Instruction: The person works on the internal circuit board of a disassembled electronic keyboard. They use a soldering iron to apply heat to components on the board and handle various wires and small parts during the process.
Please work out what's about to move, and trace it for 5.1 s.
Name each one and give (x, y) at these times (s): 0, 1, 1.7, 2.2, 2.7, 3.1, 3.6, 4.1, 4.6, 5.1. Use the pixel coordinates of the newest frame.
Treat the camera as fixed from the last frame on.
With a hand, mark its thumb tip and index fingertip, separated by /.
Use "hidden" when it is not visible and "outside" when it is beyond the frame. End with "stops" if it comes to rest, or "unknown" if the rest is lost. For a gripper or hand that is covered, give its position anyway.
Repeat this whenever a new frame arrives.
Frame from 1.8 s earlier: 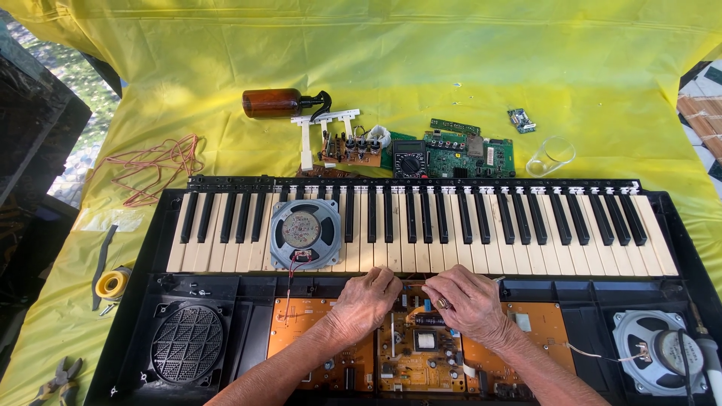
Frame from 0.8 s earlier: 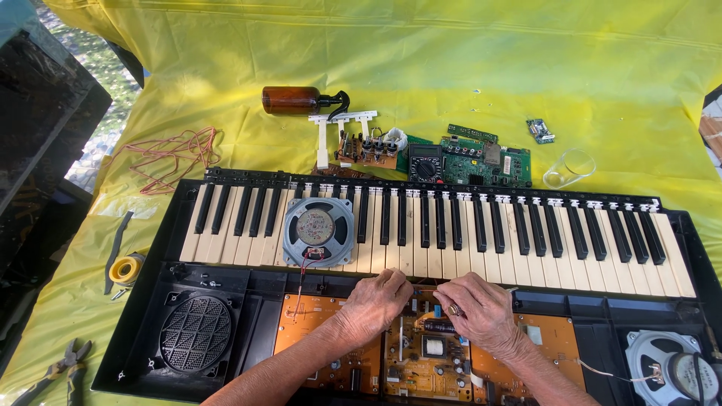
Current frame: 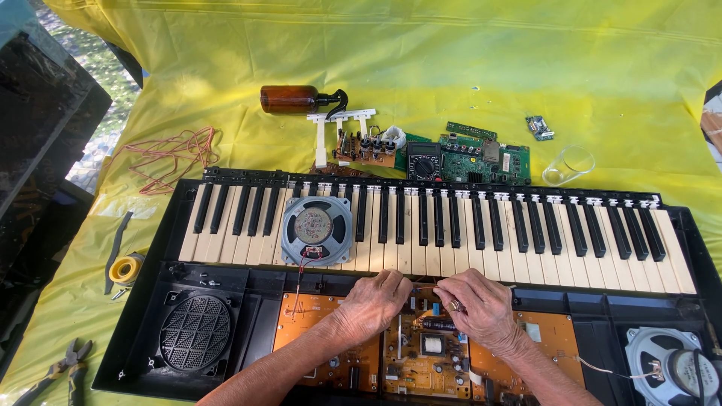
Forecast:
thin red and black wire: (423, 283) (427, 276) (420, 282) (416, 279) (411, 280) (415, 281) (415, 282) (415, 283) (405, 279) (401, 276)
slim metal tweezers: (510, 288) hidden (506, 277) (503, 274) hidden hidden hidden hidden (497, 285) (496, 284)
left hand: (387, 292)/(403, 285) (405, 280)/(408, 279) (411, 283)/(417, 282) (402, 281)/(396, 285) (399, 285)/(394, 290) (407, 294)/(402, 287) (401, 292)/(397, 290) (387, 301)/(395, 286) (385, 284)/(393, 281) (382, 279)/(389, 276)
right hand: (438, 285)/(442, 285) (449, 274)/(450, 274) (424, 276)/(426, 278) (419, 272)/(426, 278) (414, 277)/(420, 282) (425, 281)/(426, 276) (426, 283)/(420, 279) (427, 283)/(423, 275) (424, 278)/(422, 283) (432, 277)/(418, 283)

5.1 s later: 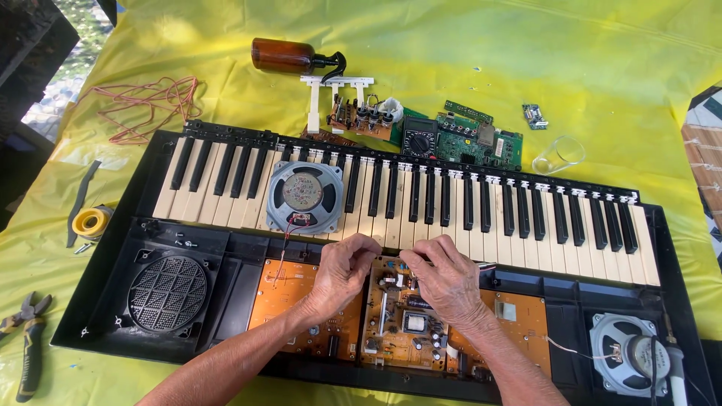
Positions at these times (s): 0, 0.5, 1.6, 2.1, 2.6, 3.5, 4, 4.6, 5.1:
slim metal tweezers: (484, 265) (477, 262) (466, 245) (465, 248) (472, 255) (475, 260) stops
left hand: (371, 253)/(378, 250) (373, 250)/(377, 248) (367, 246)/(375, 248) (368, 246)/(376, 247) (375, 252)/(381, 248) (375, 253)/(386, 253) (381, 264)/(393, 264) (386, 265)/(392, 270) (374, 258)/(398, 258)
right hand: (421, 254)/(407, 259) (407, 257)/(400, 260) (392, 263)/(400, 265) (394, 264)/(401, 267) (401, 268)/(391, 260) (401, 260)/(405, 261) (402, 262)/(400, 260) (401, 263)/(402, 263) (410, 269)/(404, 263)

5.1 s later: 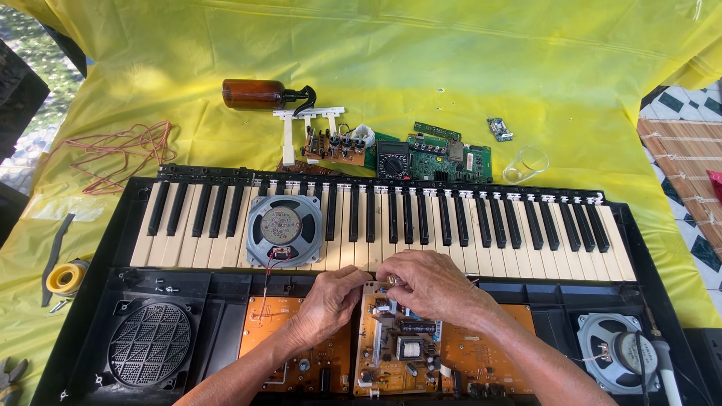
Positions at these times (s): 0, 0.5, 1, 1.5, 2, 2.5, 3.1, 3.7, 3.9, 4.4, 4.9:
thin red and black wire: (373, 276) (369, 274) (368, 273) (367, 272) (368, 275) (369, 278) (368, 281) (367, 280) (368, 282) (368, 282) (390, 277)
slim metal tweezers: (457, 277) (453, 276) (446, 273) (446, 270) (446, 268) (447, 271) (443, 276) (443, 279) (442, 277) (450, 272) (510, 237)
left hand: (354, 282)/(377, 280) (362, 277)/(363, 272) (362, 275)/(364, 278) (364, 276)/(364, 267) (363, 280)/(364, 273) (364, 280)/(364, 278) (362, 279)/(364, 278) (364, 276)/(362, 284) (365, 276)/(363, 285) (363, 292)/(364, 287) (373, 288)/(367, 289)
right hand: (390, 289)/(384, 283) (389, 293)/(384, 288) (389, 291)/(384, 290) (390, 285)/(385, 289) (387, 279)/(384, 286) (382, 286)/(381, 292) (380, 288)/(376, 290) (376, 291)/(375, 292) (377, 291)/(376, 292) (378, 281)/(381, 279) (406, 221)/(430, 157)

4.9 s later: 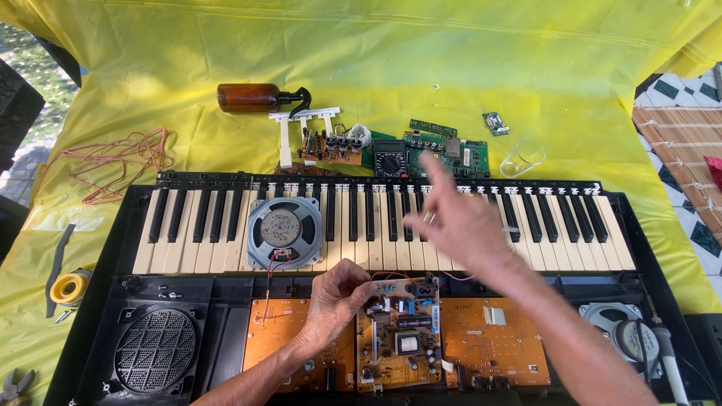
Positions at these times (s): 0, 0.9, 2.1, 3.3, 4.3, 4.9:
thin red and black wire: (389, 274) (356, 283) (365, 282) (371, 280) stops
slim metal tweezers: (505, 229) (430, 248) (438, 257) (441, 247) (443, 253) (439, 244)
right hand: (402, 217)/(424, 153) (357, 280)/(362, 271) (377, 272)/(378, 274) (372, 277)/(379, 276) (375, 272)/(391, 277) (379, 279)/(372, 270)

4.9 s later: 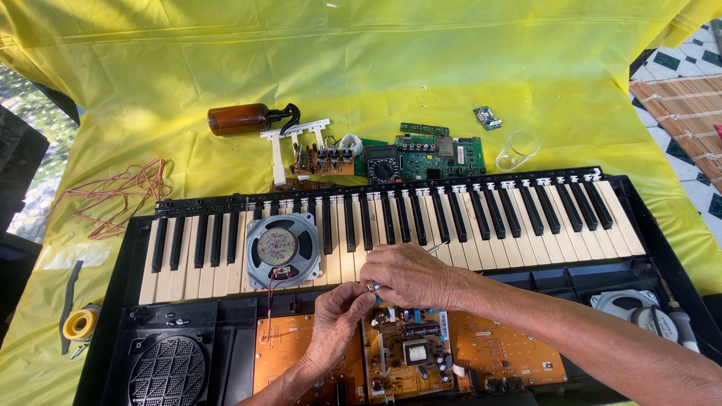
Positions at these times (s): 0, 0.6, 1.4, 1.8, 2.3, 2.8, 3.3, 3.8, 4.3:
slim metal tweezers: (435, 248) (436, 246) hidden hidden hidden (412, 238) (436, 246) (447, 260) (443, 264)
left hand: (372, 295)/(372, 303) (374, 296)/(376, 299) (373, 295)/(377, 304) (371, 294)/(378, 300) (374, 297)/(374, 304) (375, 300)/(378, 289) (372, 296)/(372, 302) stops
right hand: (378, 290)/(370, 281) (375, 294)/(379, 280) (371, 283)/(382, 291) (384, 283)/(376, 288) (373, 296)/(373, 284) (366, 295)/(377, 289) (370, 296)/(371, 279) (380, 292)/(379, 287) (382, 287)/(385, 286)

